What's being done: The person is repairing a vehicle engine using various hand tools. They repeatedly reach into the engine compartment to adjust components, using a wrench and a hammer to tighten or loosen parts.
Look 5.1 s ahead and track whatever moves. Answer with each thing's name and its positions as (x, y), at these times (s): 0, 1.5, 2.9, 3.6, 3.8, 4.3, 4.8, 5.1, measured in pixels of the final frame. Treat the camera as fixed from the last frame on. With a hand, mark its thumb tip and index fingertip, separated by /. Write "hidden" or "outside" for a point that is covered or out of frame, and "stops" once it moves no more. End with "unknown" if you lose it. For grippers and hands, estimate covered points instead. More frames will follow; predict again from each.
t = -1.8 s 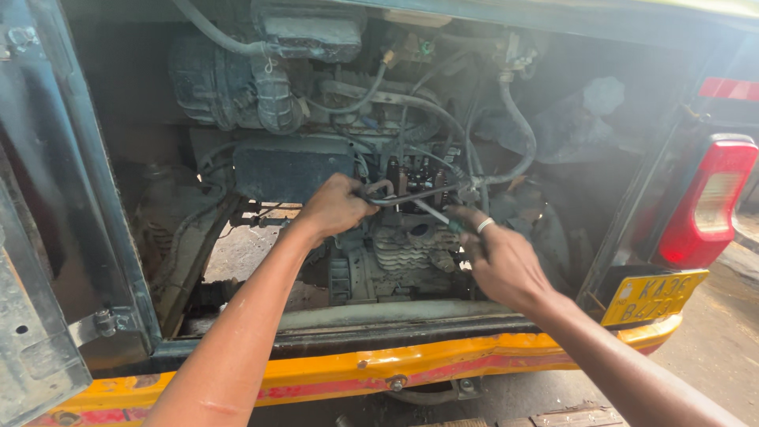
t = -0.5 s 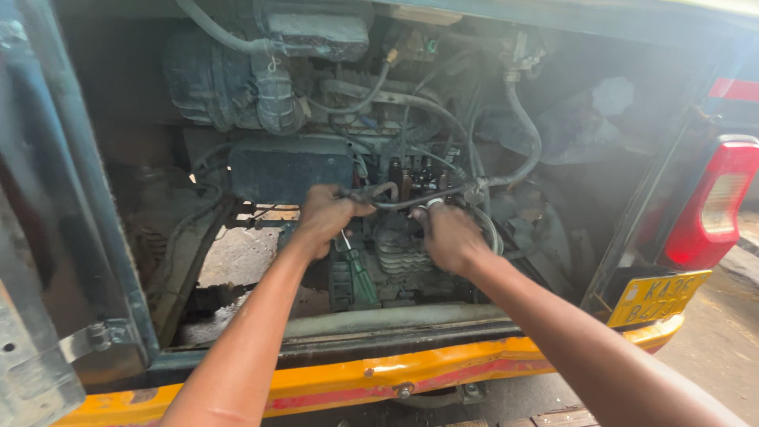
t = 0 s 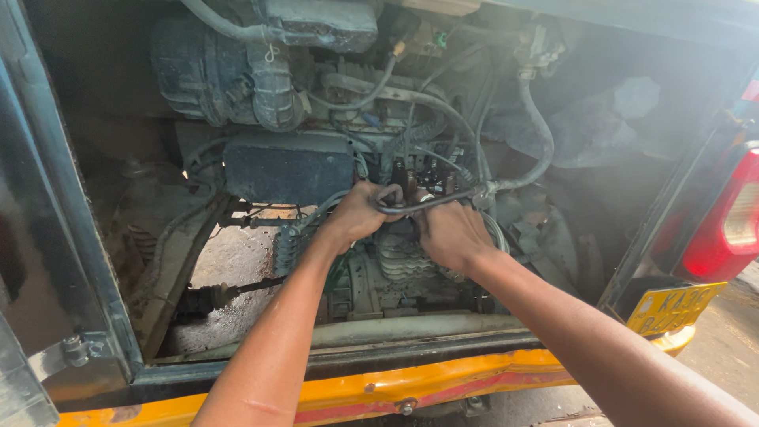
left hand: (402, 208)/(396, 217) (406, 215)/(400, 215) (414, 192)/(397, 208) (413, 196)/(397, 213) stops
right hand: (420, 216)/(419, 204) (436, 215)/(441, 216) (435, 211)/(428, 203) (435, 213)/(454, 210) (438, 214)/(462, 214) (440, 213)/(460, 202) (453, 207)/(460, 197) (455, 210)/(457, 193)

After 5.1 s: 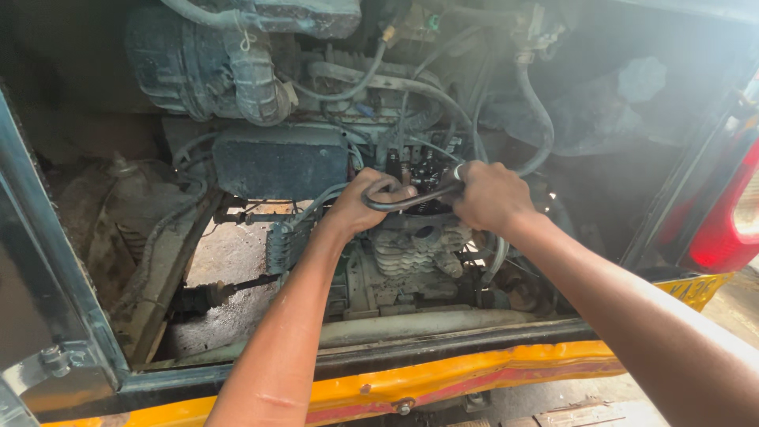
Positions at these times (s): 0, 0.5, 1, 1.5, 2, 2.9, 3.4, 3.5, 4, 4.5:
silver L-shaped hex key: hidden hidden hidden (434, 210) (437, 364) (517, 397) outside outside outside (472, 399)
left hand: (417, 192)/(398, 210) (412, 192)/(400, 209) (409, 194)/(399, 202) (384, 216)/(367, 224) outside (529, 418)/(527, 420) outside outside outside (488, 366)/(484, 360)
right hand: (458, 204)/(460, 186) (434, 205)/(459, 202) (439, 204)/(438, 193) (460, 224)/(475, 208) (460, 383)/(453, 378) (532, 419)/(534, 400) outside outside outside outside

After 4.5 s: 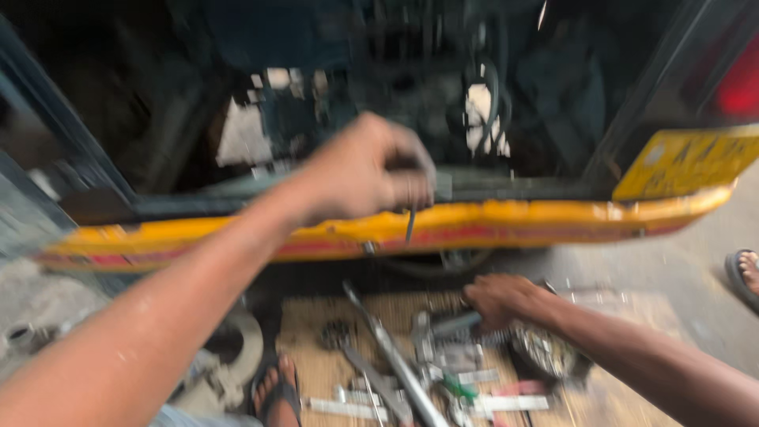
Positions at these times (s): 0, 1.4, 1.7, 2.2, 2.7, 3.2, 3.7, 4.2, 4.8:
silver L-shaped hex key: (412, 221) outside outside outside outside outside (376, 0) (370, 14) (373, 16)
steel hammer with metal handle: (453, 325) outside outside outside outside outside outside outside outside
left hand: (429, 190)/(429, 187) outside (365, 3)/(357, 0) (368, 4)/(360, 0) (366, 6)/outside (372, 6)/outside (372, 12)/outside stops
right hand: (479, 337)/(482, 312) outside outside outside outside outside outside outside outside

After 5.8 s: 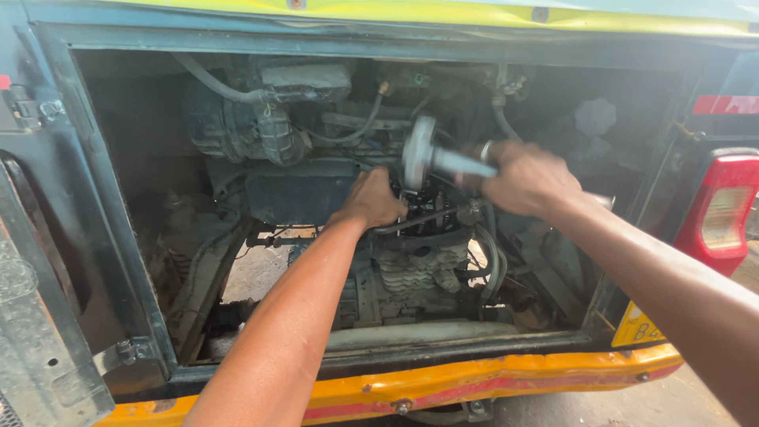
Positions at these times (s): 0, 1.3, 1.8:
left hand: (404, 208)/(392, 187) (410, 210)/(410, 198) (411, 200)/(397, 196)
right hand: (456, 176)/(465, 147) (460, 193)/(467, 164) (463, 186)/(467, 159)

